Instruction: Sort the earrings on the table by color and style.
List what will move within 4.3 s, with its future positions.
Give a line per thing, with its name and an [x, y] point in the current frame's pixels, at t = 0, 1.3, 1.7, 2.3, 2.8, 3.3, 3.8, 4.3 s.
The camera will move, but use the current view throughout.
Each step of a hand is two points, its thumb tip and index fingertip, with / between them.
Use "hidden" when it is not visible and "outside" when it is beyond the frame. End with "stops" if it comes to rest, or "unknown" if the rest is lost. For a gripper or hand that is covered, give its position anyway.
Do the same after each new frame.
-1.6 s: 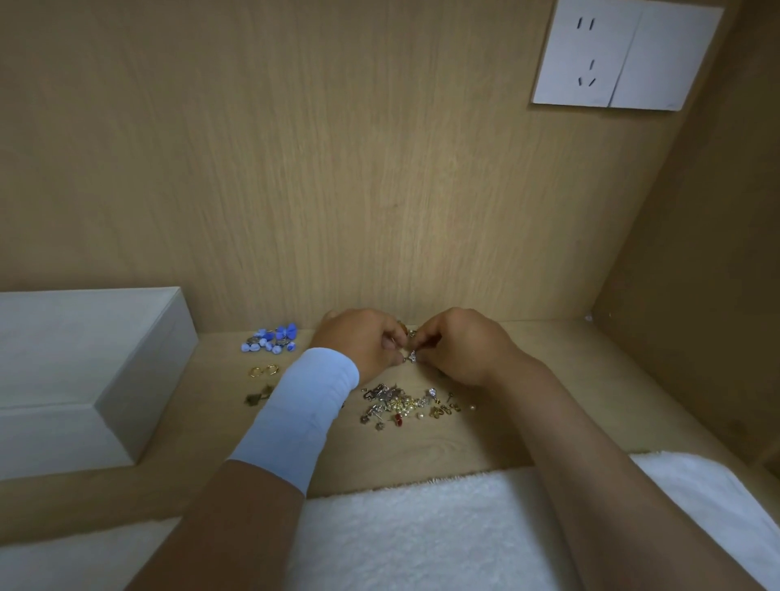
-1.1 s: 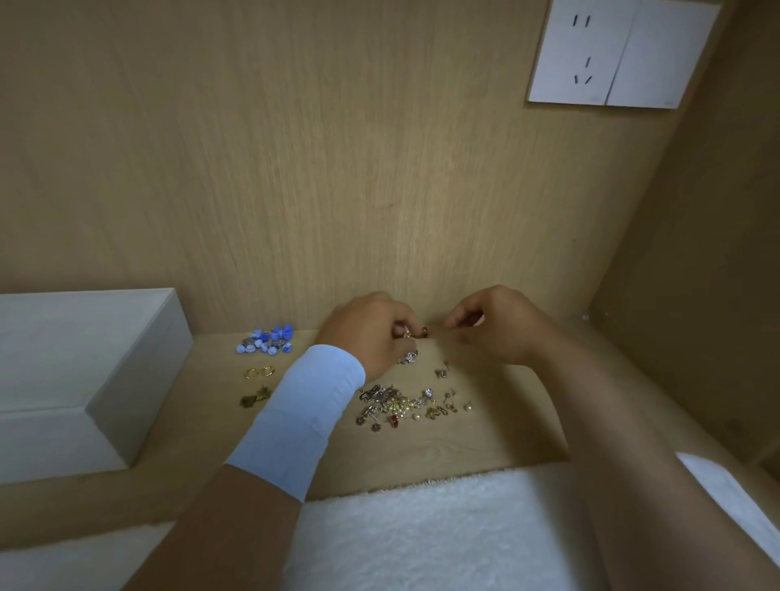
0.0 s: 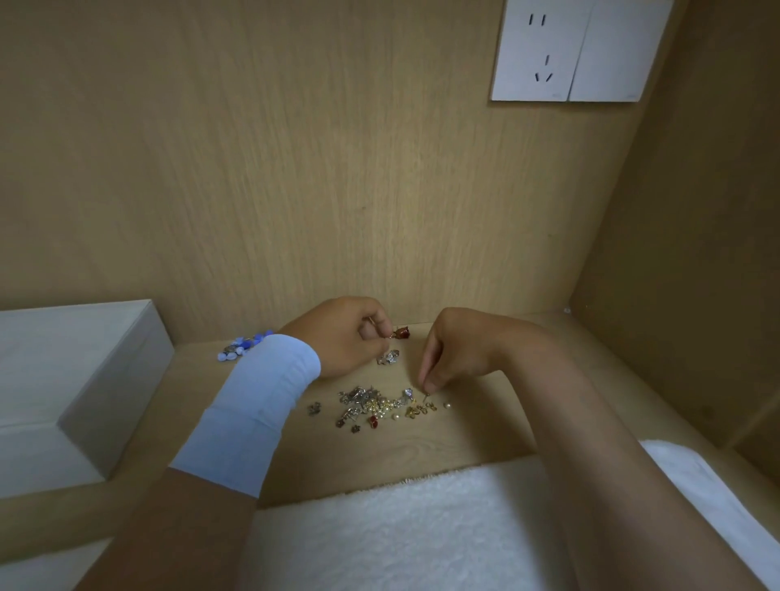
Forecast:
left hand: [386, 342]/[392, 339] [318, 406]/[318, 405] [319, 354]/[320, 355] [358, 402]/[352, 399] [345, 387]/[353, 387] [271, 428]/[274, 425] [250, 427]/[257, 421] [201, 412]/[232, 413]
right hand: [425, 391]/[414, 382] [410, 348]/[402, 353] [361, 335]/[350, 329] [352, 341]/[346, 336] [353, 341]/[347, 338] [317, 408]/[309, 411] [277, 397]/[278, 398] [266, 431]/[239, 414]

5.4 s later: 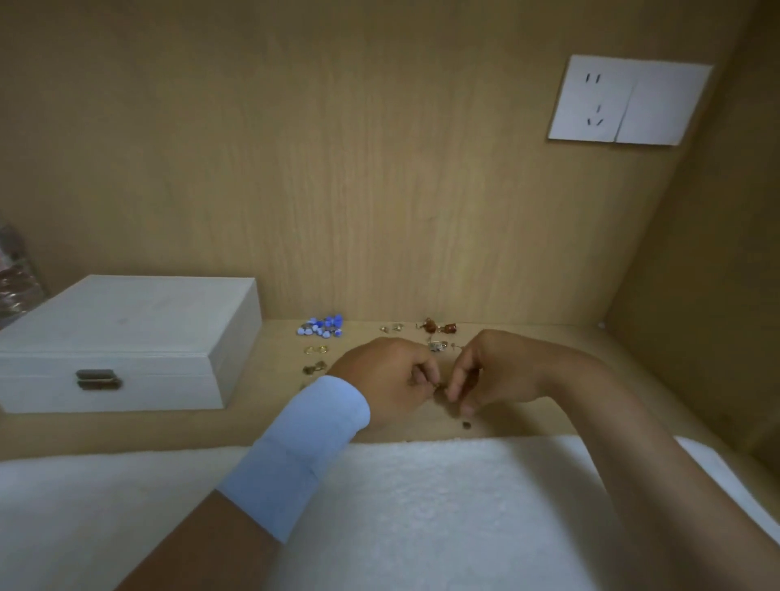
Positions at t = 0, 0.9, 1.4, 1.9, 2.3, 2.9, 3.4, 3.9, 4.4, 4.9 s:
silver cluster earring: [362, 382] [362, 382] [362, 382] [362, 382] [362, 382] [362, 382] [362, 382] [362, 382] [373, 400] [364, 409]
small round silver earring: [467, 425] [412, 315] [390, 329] [370, 342] [356, 352] [357, 357] [357, 357] [357, 357] hidden hidden
small round silver earring: [398, 392] [398, 392] [393, 394] [377, 371] [364, 355] stops
left hand: [426, 381]/[438, 383] [414, 325]/[411, 312] [370, 329]/[371, 329] [360, 334]/[364, 333] [356, 345]/[356, 347] [367, 341]/[370, 336] [373, 342]/[392, 346] [382, 328]/[379, 323] [355, 354]/[362, 352] [360, 380]/[366, 377]
right hand: [459, 413]/[446, 402] [413, 311]/[415, 315] [392, 392]/[391, 382] [388, 358]/[387, 356] [361, 349]/[361, 345] [401, 356]/[395, 352] [407, 340]/[402, 345] [385, 322]/[390, 330] [369, 395]/[363, 392] [404, 352]/[395, 346]

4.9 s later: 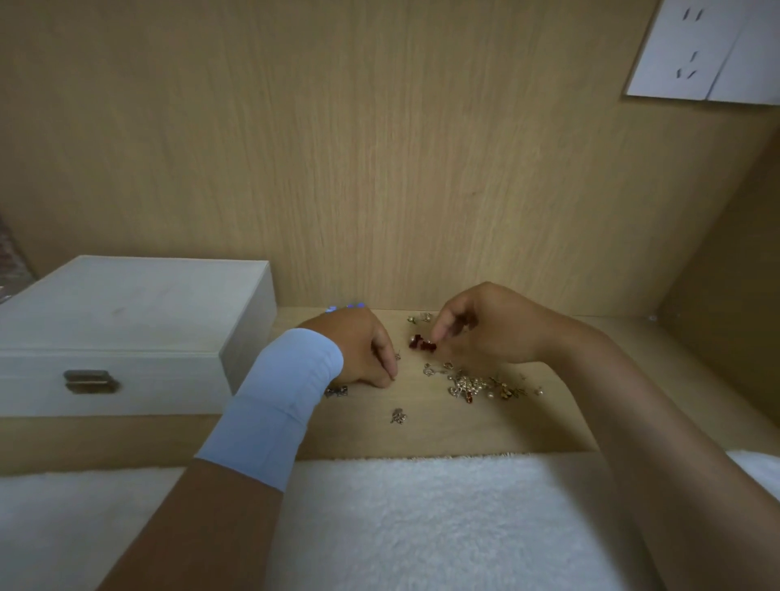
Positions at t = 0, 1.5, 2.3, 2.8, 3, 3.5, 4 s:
left hand: [391, 381]/[398, 378] [409, 375]/[409, 368] [389, 401]/[390, 391] [388, 402]/[393, 390] [397, 390]/[396, 380] [446, 356]/[450, 343] [435, 334]/[434, 315]
right hand: [442, 349]/[433, 343] [446, 364]/[439, 360] [426, 347]/[422, 345] [416, 370]/[410, 366] [451, 335]/[440, 335] [462, 353]/[462, 358] [456, 356]/[450, 354]

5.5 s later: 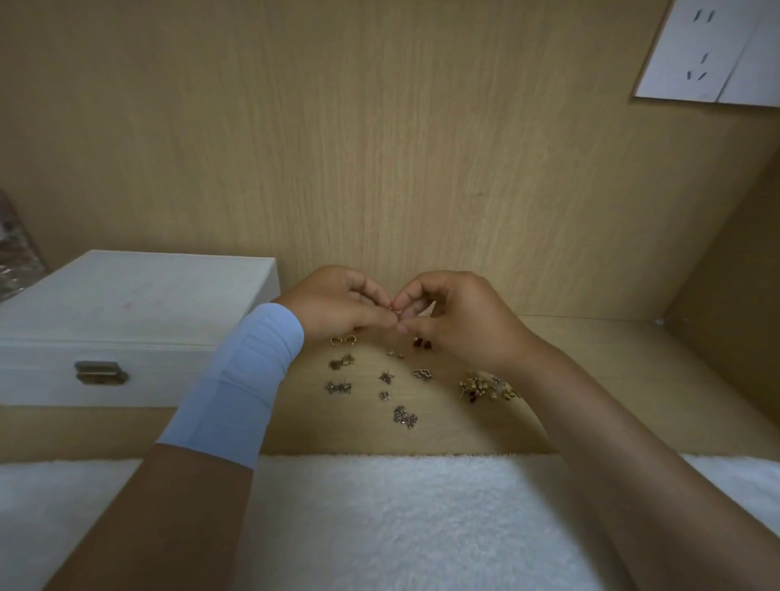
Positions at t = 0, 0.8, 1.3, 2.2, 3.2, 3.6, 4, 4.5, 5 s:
gold earring: [510, 394] [510, 394] [510, 394] [510, 394] [510, 394] [510, 392] [509, 391] [507, 353] [495, 359]
left hand: [396, 321]/[391, 309] [385, 371]/[385, 364] [438, 343]/[440, 338] [466, 331]/[470, 329] [475, 400]/[484, 400] [473, 357]/[482, 352] [487, 328]/[492, 322] [480, 360]/[489, 362] [480, 348]/[480, 344]
right hand: [397, 331]/[395, 314] [395, 365]/[390, 366] [467, 338]/[456, 336] [490, 353]/[478, 355] [514, 369]/[501, 360] [525, 397]/[512, 383] [506, 390]/[502, 382] [501, 345]/[504, 350] [493, 351]/[490, 349]

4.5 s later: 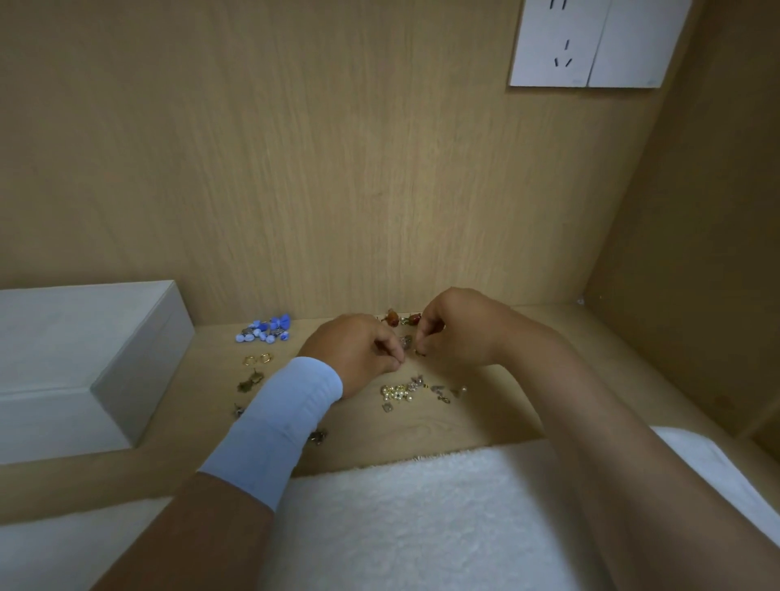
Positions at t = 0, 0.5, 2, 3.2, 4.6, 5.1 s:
left hand: [397, 363]/[406, 363] [396, 350]/[397, 346] [385, 355]/[392, 355] [398, 341]/[398, 333] [347, 402]/[353, 404] [412, 390]/[423, 386]
right hand: [416, 345]/[417, 350] [407, 352]/[403, 351] [408, 349]/[405, 347] [415, 362]/[425, 361] [383, 412]/[378, 406] [437, 334]/[435, 338]

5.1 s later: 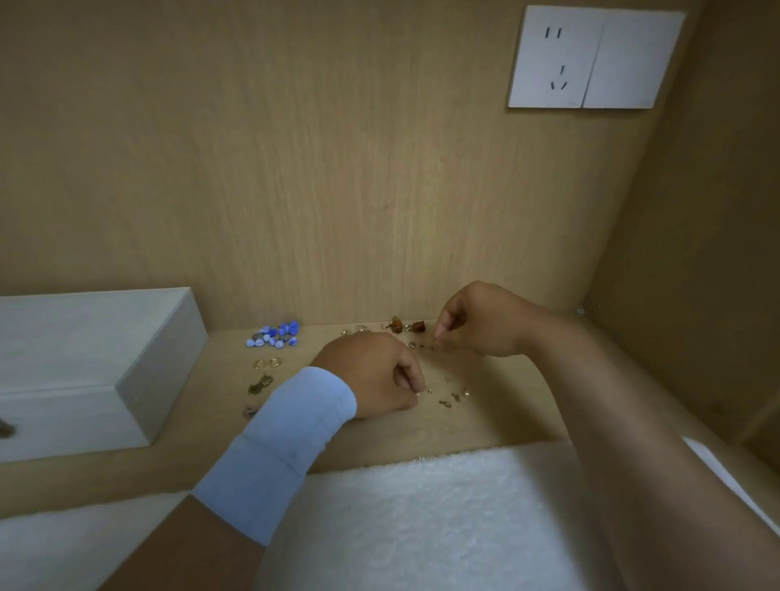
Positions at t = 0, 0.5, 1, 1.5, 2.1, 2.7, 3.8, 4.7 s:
left hand: [415, 394]/[425, 390] [410, 384]/[425, 380] [401, 371]/[413, 366] [425, 378]/[425, 368] [424, 367]/[424, 361] [445, 372]/[441, 372] [450, 377]/[438, 374] [404, 408]/[412, 395]
right hand: [439, 340]/[437, 345] [437, 364]/[436, 358] [428, 381]/[414, 378] [454, 345]/[449, 345] [448, 359]/[446, 356] [444, 381]/[444, 373] [452, 383]/[441, 376] [470, 393]/[462, 392]

